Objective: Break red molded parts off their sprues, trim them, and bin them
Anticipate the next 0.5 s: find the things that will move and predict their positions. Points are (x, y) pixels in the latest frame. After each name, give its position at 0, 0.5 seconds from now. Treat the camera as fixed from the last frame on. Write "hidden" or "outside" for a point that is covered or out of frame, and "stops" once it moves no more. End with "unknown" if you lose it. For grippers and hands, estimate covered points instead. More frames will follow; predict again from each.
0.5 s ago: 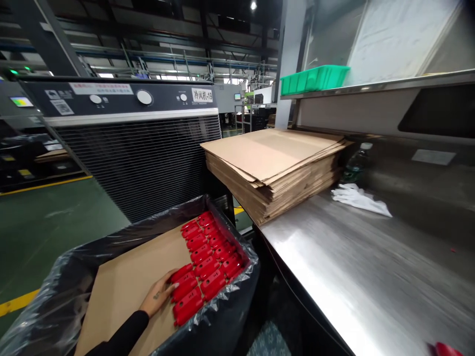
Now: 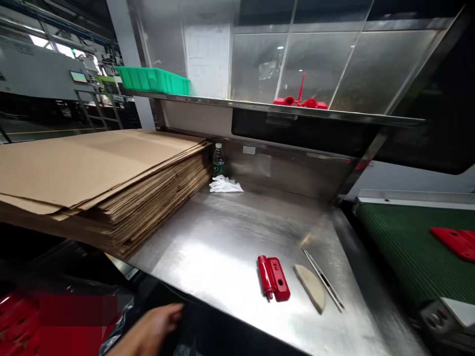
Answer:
slim metal trimming knife: (324, 280) (313, 268)

